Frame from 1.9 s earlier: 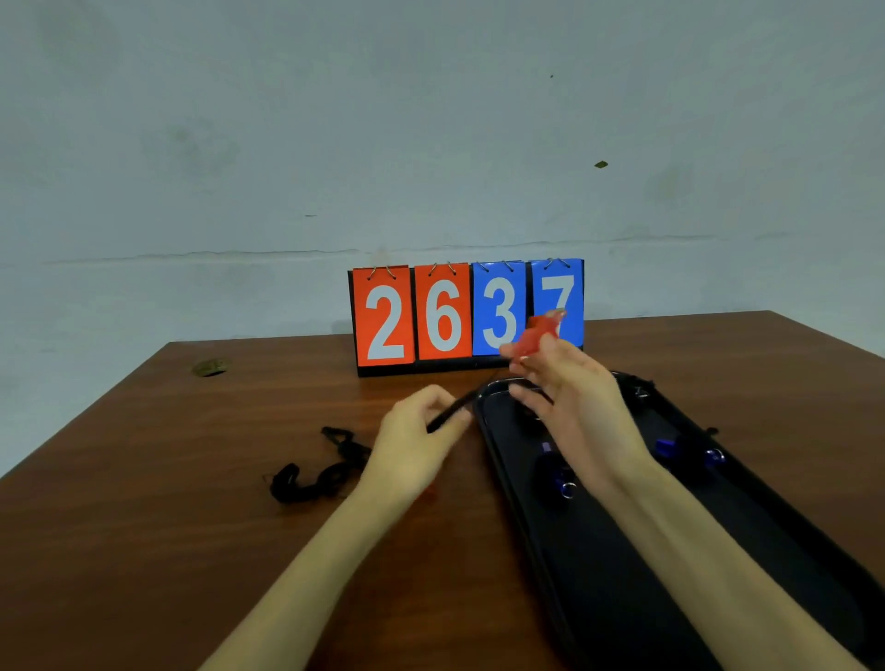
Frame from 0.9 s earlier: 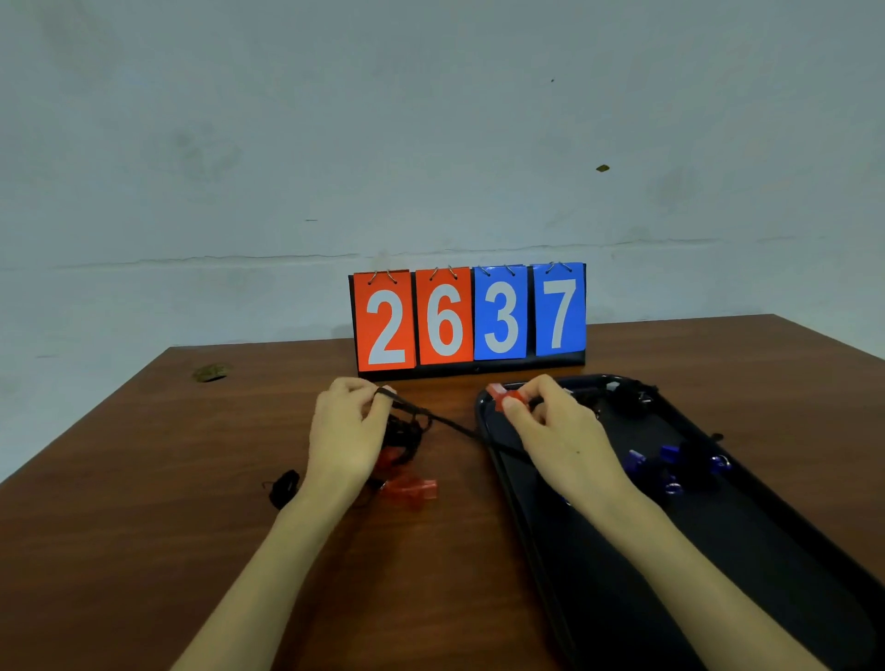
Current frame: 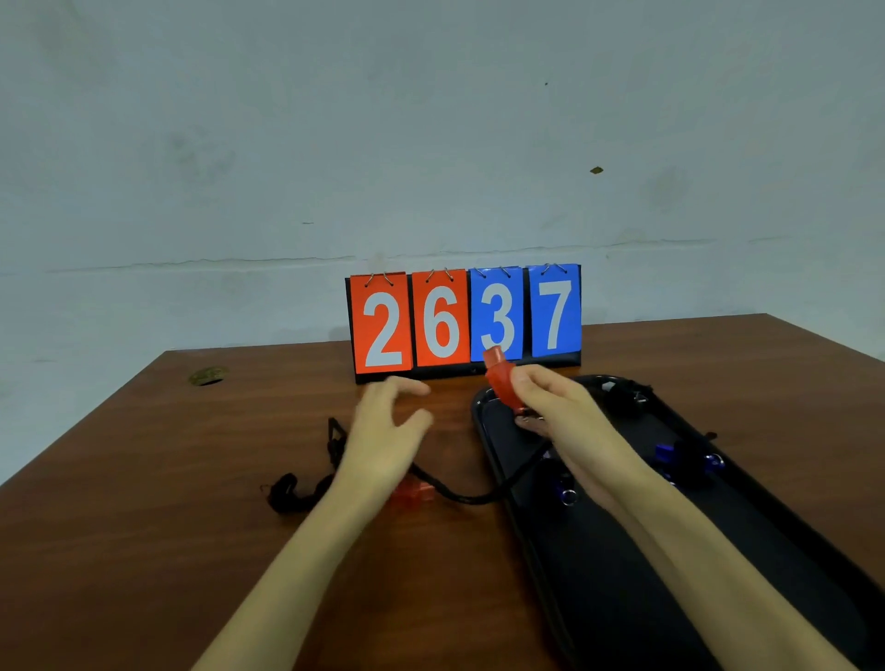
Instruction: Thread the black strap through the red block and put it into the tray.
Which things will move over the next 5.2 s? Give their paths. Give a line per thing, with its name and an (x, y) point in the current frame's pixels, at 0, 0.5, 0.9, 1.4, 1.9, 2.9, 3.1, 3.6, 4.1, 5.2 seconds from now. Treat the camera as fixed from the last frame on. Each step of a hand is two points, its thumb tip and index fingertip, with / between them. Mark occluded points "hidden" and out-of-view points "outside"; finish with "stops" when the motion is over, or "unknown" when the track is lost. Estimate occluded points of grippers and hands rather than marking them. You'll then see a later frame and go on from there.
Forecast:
red whistle with black strap: (503, 380) (477, 378) (537, 345) (493, 435) (464, 410) (469, 445) (454, 481) (458, 417) (513, 356) (459, 432)
left hand: (429, 409)/(433, 389) (481, 411)/(494, 403) (485, 423)/(504, 433) (469, 438)/(486, 429) (466, 416)/(483, 415) (472, 405)/(468, 433) (471, 412)/(452, 460) (462, 413)/(462, 467) (493, 413)/(504, 458) (465, 401)/(462, 450)
right hand: (507, 370)/(486, 378) (480, 398)/(462, 391) (536, 355)/(516, 366) (495, 437)/(498, 438) (482, 422)/(472, 423) (481, 451)/(482, 445) (474, 478)/(475, 473) (483, 430)/(475, 429) (527, 371)/(524, 367) (485, 437)/(477, 437)

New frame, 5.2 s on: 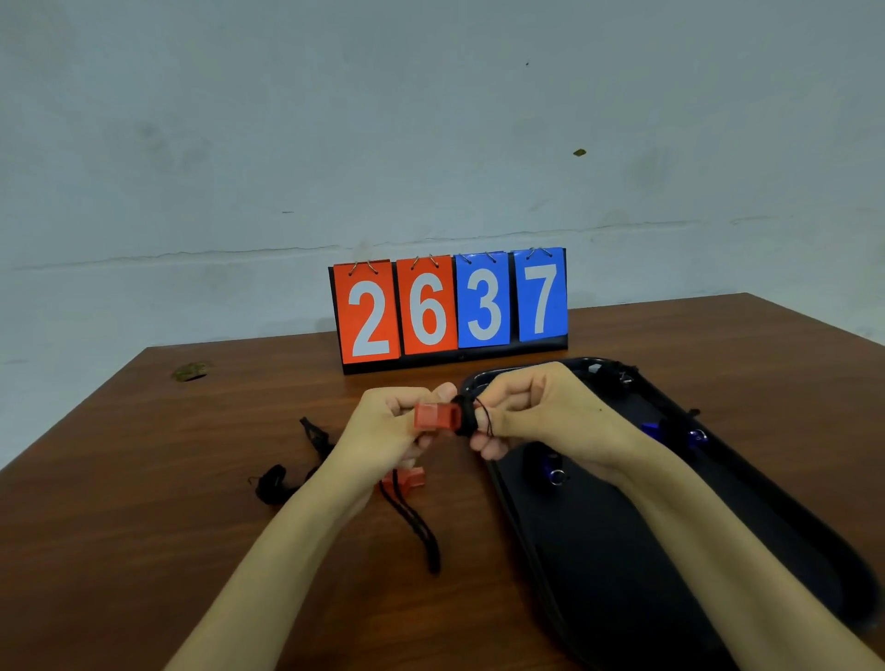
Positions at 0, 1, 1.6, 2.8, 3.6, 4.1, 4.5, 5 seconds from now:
red whistle with black strap: (447, 416) (472, 415) (450, 435) (471, 415) (462, 416) (457, 422) (462, 431) (463, 449)
left hand: (452, 385)/(450, 435) (472, 422)/(465, 430) (453, 397)/(451, 434) (470, 422)/(469, 413) (448, 411)/(458, 391) (439, 409)/(452, 400) (457, 421)/(459, 414) (454, 430)/(459, 402)
right hand: (473, 420)/(464, 421) (485, 418)/(486, 414) (475, 438)/(470, 438) (475, 417)/(476, 410) (465, 419)/(466, 405) (461, 419)/(462, 406) (462, 423)/(462, 414) (455, 443)/(462, 441)

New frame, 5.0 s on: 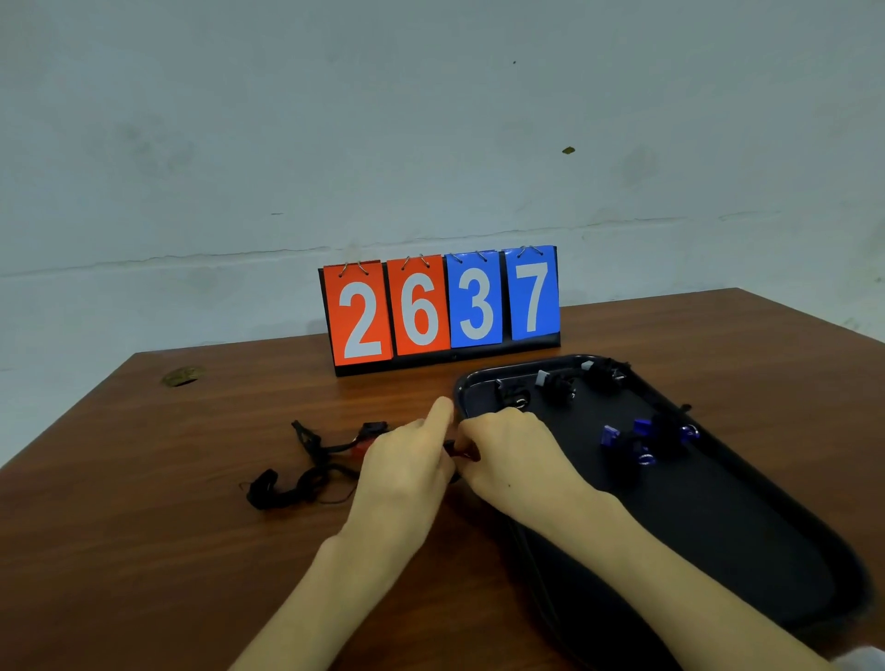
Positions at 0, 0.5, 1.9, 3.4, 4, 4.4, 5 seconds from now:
red whistle with black strap: (456, 450) (452, 450) (445, 444) (603, 550) hidden hidden (600, 546)
red whistle with black strap: (392, 484) (392, 484) (392, 484) (392, 484) (386, 492) (417, 448) (566, 324)
left hand: (447, 430)/(451, 402) (450, 431)/(451, 421) (444, 413)/(452, 402) (615, 558)/(629, 489) (417, 490)/(409, 474) (445, 459)/(428, 435) (388, 424)/(394, 431)
right hand: (448, 443)/(455, 441) (450, 438)/(457, 433) (449, 432)/(451, 427) (606, 576)/(621, 543) (414, 448)/(428, 442) (403, 433)/(413, 440) (572, 297)/(550, 321)

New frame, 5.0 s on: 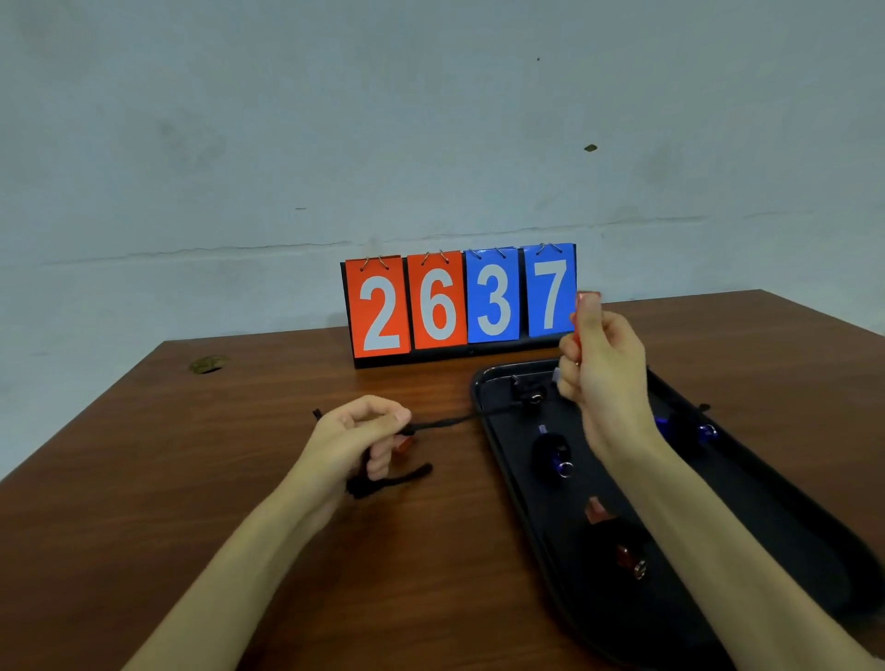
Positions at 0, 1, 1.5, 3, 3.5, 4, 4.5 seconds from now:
red whistle with black strap: (586, 318) (501, 326) (508, 348) (495, 375) (456, 428) (458, 379) (524, 332)
left hand: (408, 413)/(413, 420) (486, 364)/(489, 369) (468, 403)/(476, 405) (490, 409)/(490, 412) (452, 386)/(463, 393) (467, 399)/(488, 403) (495, 409)/(497, 424)
right hand: (592, 293)/(569, 317) (485, 348)/(482, 330) (512, 362)/(503, 369) (505, 378)/(507, 365) (479, 423)/(473, 428) (482, 384)/(472, 386) (540, 340)/(540, 335)

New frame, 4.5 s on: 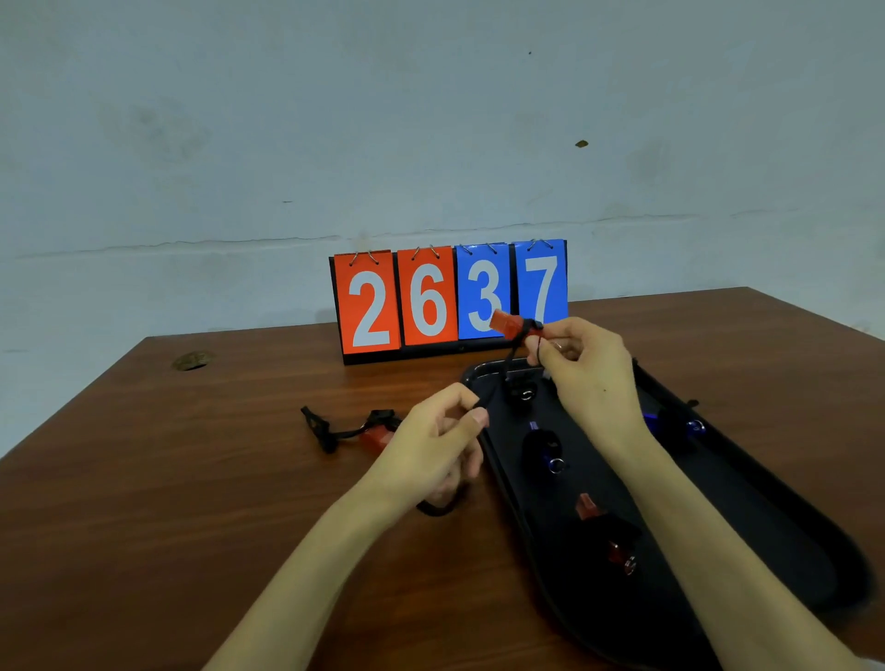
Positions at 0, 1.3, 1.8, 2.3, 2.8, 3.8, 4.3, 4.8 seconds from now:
red whistle with black strap: (516, 328) (450, 399) (488, 347) (481, 401) (455, 418) (469, 377) (455, 385) (458, 396)
left hand: (486, 405)/(488, 421) (441, 371)/(446, 389) (467, 391)/(477, 418) (472, 408)/(474, 414) (454, 377)/(450, 409) (461, 398)/(467, 392) (436, 377)/(439, 364) (446, 386)/(444, 382)
right hand: (532, 336)/(531, 331) (473, 401)/(464, 404) (505, 353)/(498, 355) (495, 401)/(490, 405) (479, 418)/(472, 423) (483, 379)/(484, 377) (470, 388)/(472, 373) (459, 393)/(461, 386)

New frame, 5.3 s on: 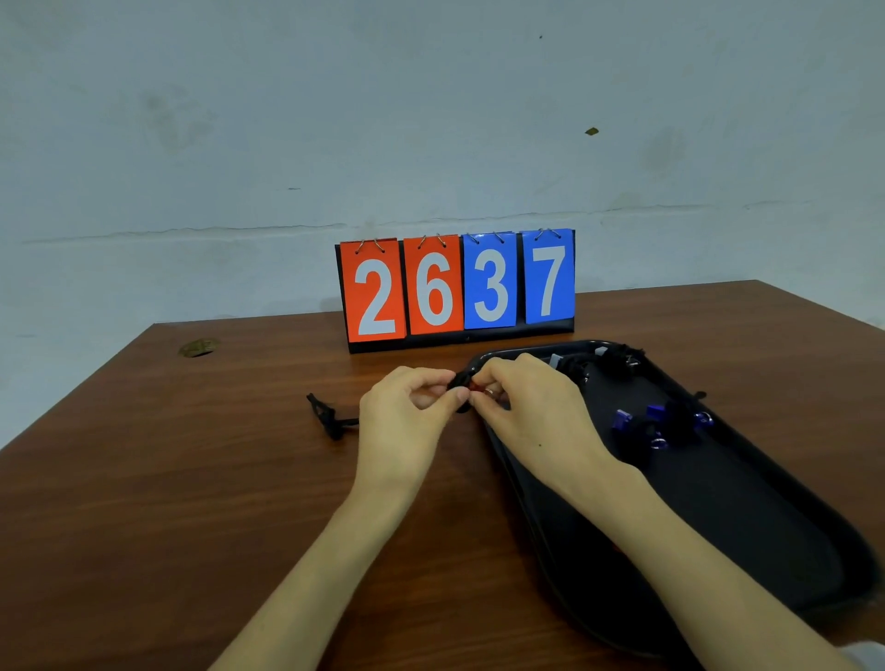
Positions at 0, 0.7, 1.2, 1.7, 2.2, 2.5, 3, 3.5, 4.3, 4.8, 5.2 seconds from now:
red whistle with black strap: (465, 387) (463, 401) (448, 413) (458, 411) (465, 416) (461, 414) (462, 383) (638, 493) (740, 518) (720, 512) (720, 512)
left hand: (462, 387)/(454, 365) (453, 391)/(453, 382) (434, 398)/(445, 397) (441, 390)/(455, 381) (453, 408)/(465, 391) (442, 391)/(450, 392) (452, 365)/(469, 362) (598, 466)/(587, 436) (649, 547)/(666, 498) (560, 454)/(569, 426) (387, 431)/(422, 408)
right hand: (464, 386)/(465, 375) (461, 391)/(461, 380) (452, 405)/(454, 396) (458, 401)/(459, 391) (463, 401)/(464, 392) (457, 403)/(459, 392) (473, 378)/(468, 369) (591, 503)/(594, 421) (683, 516)/(699, 463) (634, 475)/(654, 429) (426, 419)/(436, 388)

